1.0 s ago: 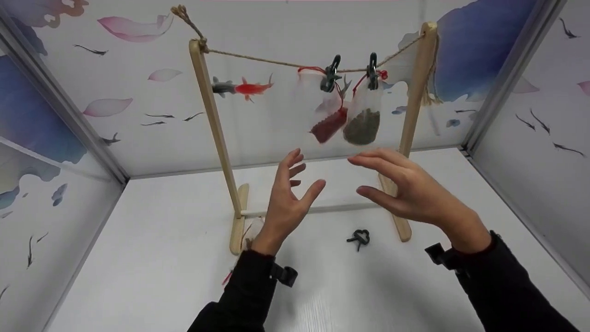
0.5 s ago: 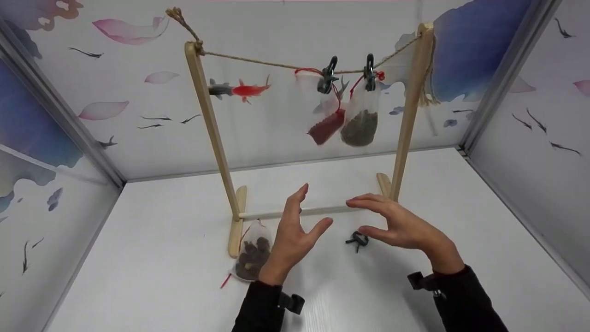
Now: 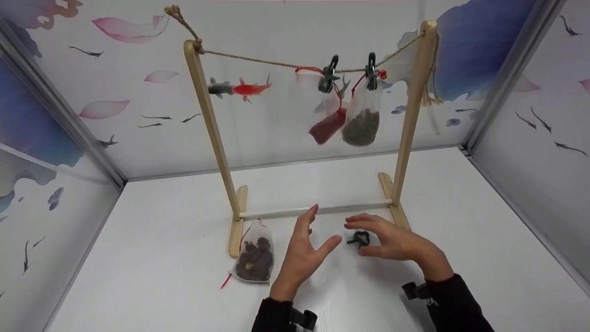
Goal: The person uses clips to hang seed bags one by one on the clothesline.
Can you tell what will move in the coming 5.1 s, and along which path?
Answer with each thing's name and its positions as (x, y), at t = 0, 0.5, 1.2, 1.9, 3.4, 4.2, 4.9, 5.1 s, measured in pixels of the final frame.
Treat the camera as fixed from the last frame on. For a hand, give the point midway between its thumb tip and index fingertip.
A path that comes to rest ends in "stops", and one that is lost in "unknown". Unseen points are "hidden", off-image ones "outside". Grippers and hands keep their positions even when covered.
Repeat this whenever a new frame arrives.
dark green plastic clip: (360, 240) (359, 242) (362, 254) (350, 238) (344, 235) (344, 237) (341, 235) (339, 235)
left hand: (332, 221) (348, 240) (346, 251) (340, 235) (342, 232) (342, 233) (339, 232) (337, 231)
right hand: (355, 239) (365, 247) (367, 256) (354, 242) (349, 239) stops

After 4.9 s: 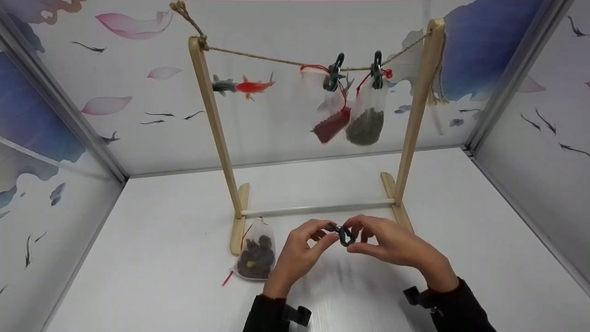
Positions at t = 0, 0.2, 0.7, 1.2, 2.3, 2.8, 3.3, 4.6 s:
dark green plastic clip: (344, 234) (342, 234) (337, 233) (291, 227) (236, 225) stops
mesh bag of large brown seeds: (255, 252) (255, 252) (255, 252) (255, 252) (255, 254) (255, 255) (255, 257) (263, 240)
left hand: (341, 232) (339, 230) (331, 229) (284, 224) (231, 219) stops
right hand: (349, 239) (350, 240) (350, 240) (342, 236) (271, 232) (271, 235) (272, 237) (274, 221)

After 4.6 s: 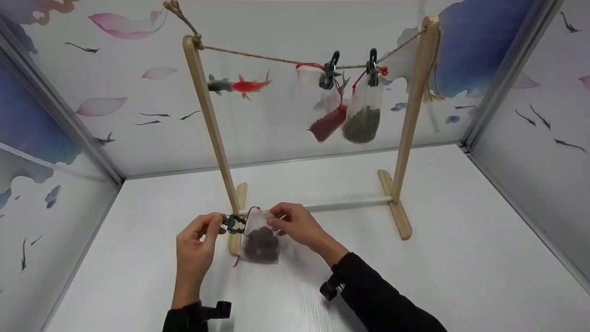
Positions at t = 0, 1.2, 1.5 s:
dark green plastic clip: (234, 224) (234, 148) (230, 110)
mesh bag of large brown seeds: (261, 239) (265, 159) (257, 125)
left hand: (229, 218) (229, 142) (225, 105)
right hand: (272, 220) (277, 139) (274, 110)

